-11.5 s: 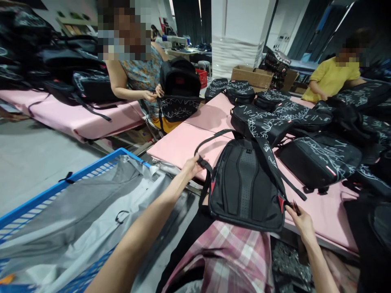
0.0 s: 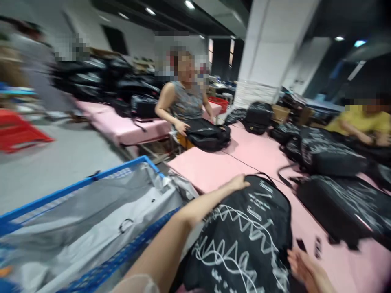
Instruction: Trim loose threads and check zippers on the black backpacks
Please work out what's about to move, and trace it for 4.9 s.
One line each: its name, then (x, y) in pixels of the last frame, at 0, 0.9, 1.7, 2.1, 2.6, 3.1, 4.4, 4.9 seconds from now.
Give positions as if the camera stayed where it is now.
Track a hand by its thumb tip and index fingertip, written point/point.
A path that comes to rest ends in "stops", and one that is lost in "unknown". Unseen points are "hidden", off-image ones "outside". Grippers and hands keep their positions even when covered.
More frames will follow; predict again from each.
black backpack with white scribble print: (241, 240) (247, 252) (251, 252) (251, 253) (248, 260) (243, 258) stops
small thread snips: (318, 247) (318, 247) (326, 248) (328, 256) (276, 236) (264, 221) hidden hidden
left hand: (253, 183)/(250, 176) (194, 238)/(201, 248) (253, 233)/(256, 222) (251, 231)/(254, 218) (246, 242)/(247, 245) (242, 237)/(245, 235) (245, 235)/(247, 235) (245, 234)/(248, 235)
right hand: (297, 251)/(292, 250) outside/(255, 275) (320, 247)/(329, 248) (323, 251)/(320, 255) (275, 235)/(269, 233) (262, 224)/(257, 221) (267, 221)/(268, 218) (267, 222)/(265, 220)

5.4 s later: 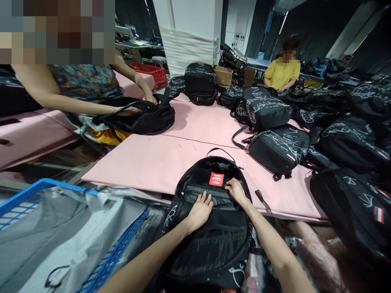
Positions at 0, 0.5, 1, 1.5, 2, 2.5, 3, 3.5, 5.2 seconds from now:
black backpack with white scribble print: (209, 226) (210, 224) (209, 222) (210, 222) (210, 221) (210, 221) (212, 224) (210, 220) (217, 228)
left hand: (207, 209)/(212, 206) (210, 184)/(209, 185) (209, 181)/(209, 183) (209, 181)/(209, 183) (202, 174)/(205, 178) (203, 172)/(205, 180) (205, 177)/(207, 179) (213, 172)/(211, 174) (223, 150)/(220, 154)
right hand: (227, 186)/(225, 185) (223, 185)/(222, 182) (216, 181)/(214, 180) (215, 182)/(214, 180) (216, 181)/(215, 181) (228, 176)/(230, 174) (226, 176)/(227, 174) (224, 174)/(224, 175) (260, 224)/(256, 224)

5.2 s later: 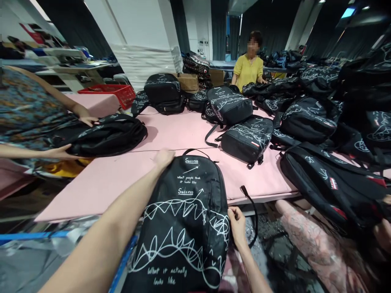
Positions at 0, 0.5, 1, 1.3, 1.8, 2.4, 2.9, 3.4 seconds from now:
black backpack with white scribble print: (183, 226) (190, 228) (175, 231) (172, 235) (170, 240) (161, 248) (159, 250) (151, 249)
small thread snips: (235, 215) (237, 197) (167, 273) (170, 270) (174, 265) (194, 210) (182, 244) (183, 267)
left hand: (181, 152)/(179, 156) (148, 221)/(148, 224) (141, 224)/(144, 227) (138, 192)/(139, 195) (131, 228)/(129, 237) (170, 210)/(181, 202) (172, 221)/(186, 187) (153, 276)/(151, 261)
right hand: (229, 211)/(227, 212) (230, 197)/(230, 197) (155, 273)/(151, 281) (159, 274)/(153, 281) (160, 268)/(160, 271) (178, 210)/(175, 212) (168, 248)/(175, 251) (168, 268)/(167, 269)

